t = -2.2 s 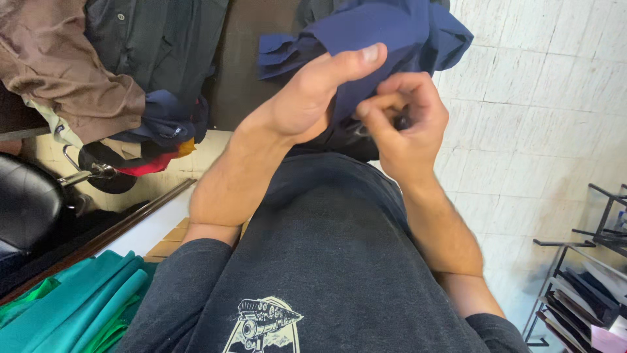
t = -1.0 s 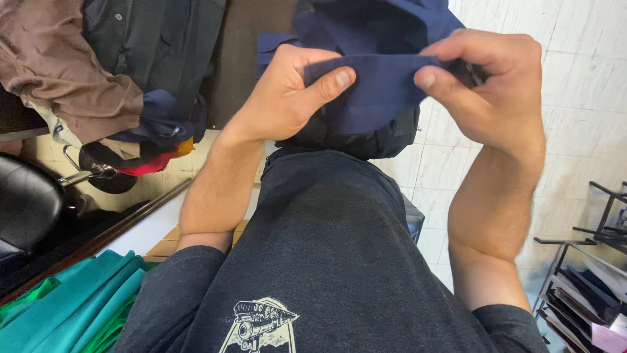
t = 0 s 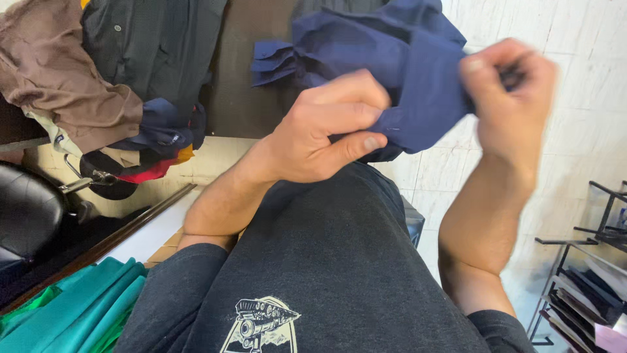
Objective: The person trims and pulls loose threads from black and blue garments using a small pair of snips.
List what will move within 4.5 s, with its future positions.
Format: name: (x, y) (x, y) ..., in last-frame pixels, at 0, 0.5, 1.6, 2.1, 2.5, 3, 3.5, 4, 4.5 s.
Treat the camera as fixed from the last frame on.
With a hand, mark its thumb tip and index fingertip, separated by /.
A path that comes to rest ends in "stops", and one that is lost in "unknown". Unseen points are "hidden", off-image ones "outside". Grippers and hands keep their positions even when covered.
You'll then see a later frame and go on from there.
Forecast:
navy blue shirt: (397, 59) (390, 63) (369, 70) (374, 72) stops
small thread snips: (511, 76) (487, 141) (440, 147) (426, 151) (426, 151) (428, 148) (440, 158) (420, 163) (432, 162)
left hand: (381, 139)/(374, 134) (382, 130)/(360, 128) (384, 143)/(373, 147) (389, 153)/(379, 149) (388, 152)/(377, 146) (389, 147)/(377, 143) (377, 154)/(389, 154) (382, 153)/(390, 159) (376, 160)/(378, 157)
right hand: (469, 62)/(472, 69) (438, 115)/(441, 110) (435, 154)/(431, 128) (416, 157)/(422, 137) (418, 154)/(422, 136) (421, 148)/(426, 134) (433, 167)/(438, 143) (421, 163)/(427, 150) (434, 164)/(438, 145)

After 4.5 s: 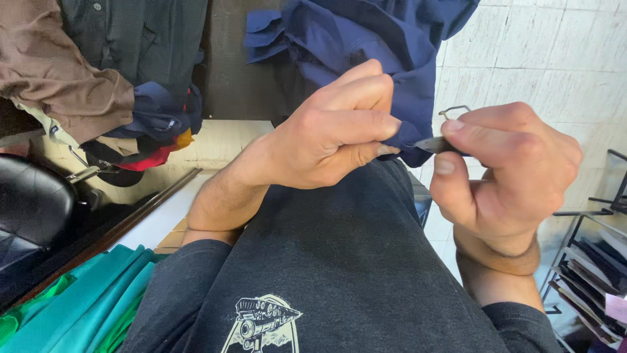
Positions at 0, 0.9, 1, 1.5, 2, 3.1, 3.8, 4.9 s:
navy blue shirt: (382, 44) (368, 44) (371, 44) (368, 44) (370, 47) (376, 27) (414, 52) (385, 52)
small thread snips: (446, 146) (430, 142) (434, 138) (446, 138) (432, 136) (429, 101) (520, 218) (468, 171)
left hand: (381, 150)/(384, 143) (392, 143)/(383, 147) (397, 146)/(379, 146) (400, 140)/(375, 140) (407, 142)/(393, 139) (380, 154)/(384, 157) (367, 98)/(380, 127) (409, 152)/(389, 154)
right hand: (448, 148)/(452, 126) (435, 137)/(438, 123) (439, 130)/(441, 122) (441, 134)/(452, 121) (443, 126)/(444, 126) (402, 144)/(423, 108) (487, 189)/(476, 144) (414, 137)/(417, 135)

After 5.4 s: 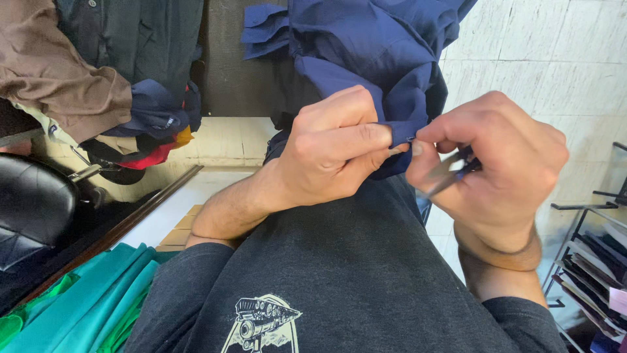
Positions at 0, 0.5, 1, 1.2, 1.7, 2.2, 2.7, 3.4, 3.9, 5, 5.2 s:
navy blue shirt: (377, 54) (380, 60) (379, 61) (377, 60) (379, 61) (378, 63) (373, 66) (373, 57) (394, 65) (377, 62) (368, 68)
small thread snips: (457, 167) (469, 130) (452, 134) (462, 136) (446, 141) (444, 145) (458, 152) (449, 157) (424, 213) (442, 179) (451, 162)
left hand: (398, 140)/(384, 144) (394, 131)/(378, 140) (395, 139)/(400, 135) (397, 139)/(390, 141) (402, 145)/(394, 143) (400, 149)/(390, 152) (402, 152)/(391, 152) (391, 136)/(413, 171) (332, 77)/(360, 113) (387, 136)/(373, 153) (389, 147)/(377, 158)
right hand: (440, 130)/(429, 144) (458, 147)/(487, 102) (441, 132)/(450, 120) (450, 142)/(464, 120) (444, 138)/(451, 126) (436, 143)/(452, 130) (451, 151)/(460, 137) (371, 164)/(442, 114) (420, 213)/(410, 188) (404, 156)/(415, 141) (405, 142)/(409, 149)

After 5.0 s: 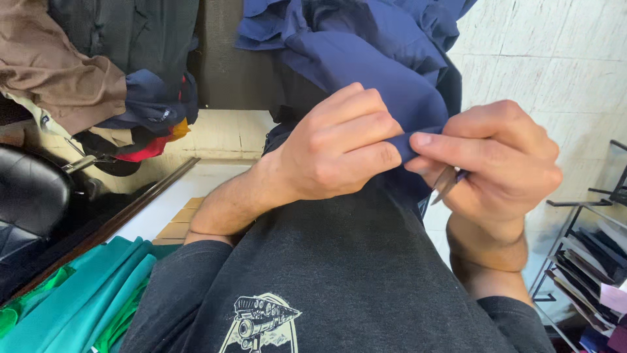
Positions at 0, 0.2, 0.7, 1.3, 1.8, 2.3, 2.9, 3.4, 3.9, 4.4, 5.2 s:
navy blue shirt: (387, 59) (377, 64) (376, 70) (379, 69) (379, 54) (383, 68) (356, 56) (370, 63) (369, 61) (370, 62) (369, 66)
small thread snips: (449, 180) (460, 164) (474, 123) (457, 148) (491, 137) (520, 127) (467, 136) (470, 152) (462, 153) (463, 153) (454, 160)
left hand: (396, 137)/(380, 153) (397, 147)/(383, 158) (404, 169)/(369, 166) (409, 166)/(387, 169) (377, 131)/(373, 140) (388, 138)/(402, 134) (401, 168)/(407, 152) (407, 135)/(413, 135) (408, 134)/(409, 136) (408, 134)/(409, 136) (413, 154)/(416, 145)
right hand: (410, 156)/(422, 141) (413, 142)/(416, 149) (469, 151)/(474, 95) (440, 146)/(447, 135) (363, 205)/(469, 141) (470, 112)/(479, 102) (423, 127)/(441, 119) (450, 157)/(484, 125) (440, 153)/(477, 131) (440, 152)/(482, 131) (432, 167)/(476, 142)

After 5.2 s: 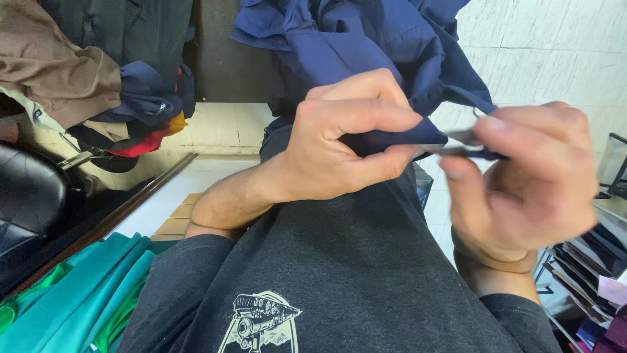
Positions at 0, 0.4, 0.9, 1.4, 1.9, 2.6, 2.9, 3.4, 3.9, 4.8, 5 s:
navy blue shirt: (377, 47) (376, 52) (373, 50) (376, 48) (377, 48) (380, 47) (384, 46) (384, 45) (383, 43) (353, 12) (376, 22)
small thread snips: (465, 147) (451, 145) (455, 148) (480, 146) (469, 149) (464, 144) (458, 150) (460, 142) (493, 133) (451, 132) (449, 137)
left hand: (423, 141)/(426, 131) (418, 153)/(422, 135) (416, 149)/(419, 132) (412, 152)/(422, 138) (406, 152)/(418, 143) (406, 149)/(419, 141) (405, 147)/(414, 138) (413, 147)/(420, 131) (413, 147)/(422, 132) (403, 98)/(403, 94) (382, 99)/(394, 98)
right hand: (442, 155)/(489, 127) (441, 131)/(458, 128) (440, 139)/(463, 130) (455, 148)/(479, 123) (451, 144)/(470, 130) (445, 146)/(469, 130) (438, 157)/(460, 132) (444, 135)/(465, 126) (472, 134)/(499, 116) (409, 98)/(419, 106) (400, 101)/(417, 109)

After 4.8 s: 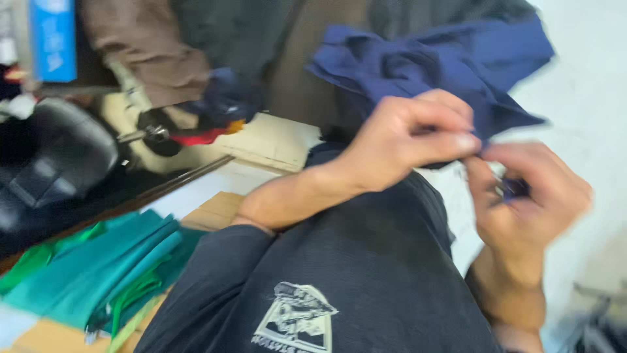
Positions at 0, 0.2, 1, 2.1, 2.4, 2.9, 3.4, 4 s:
navy blue shirt: (441, 69) (462, 80) (477, 95) (478, 102) (473, 102) (474, 103) (480, 95) (497, 60)
small thread snips: (507, 186) (506, 190) (583, 161) (538, 176) (524, 175) (522, 174) (516, 177) (501, 148)
left hand: (472, 146)/(471, 143) (454, 143)/(465, 144) (456, 143)/(450, 145) (474, 153)/(467, 168) (471, 155)/(472, 162) (471, 155)/(471, 168) (479, 158)/(463, 176) (466, 147)/(460, 147)
right hand: (473, 148)/(480, 158) (466, 149)/(480, 159) (557, 119)/(570, 118) (517, 174)/(562, 162) (505, 173)/(548, 159) (496, 175)/(542, 157) (497, 180)/(534, 158) (485, 146)/(517, 132)

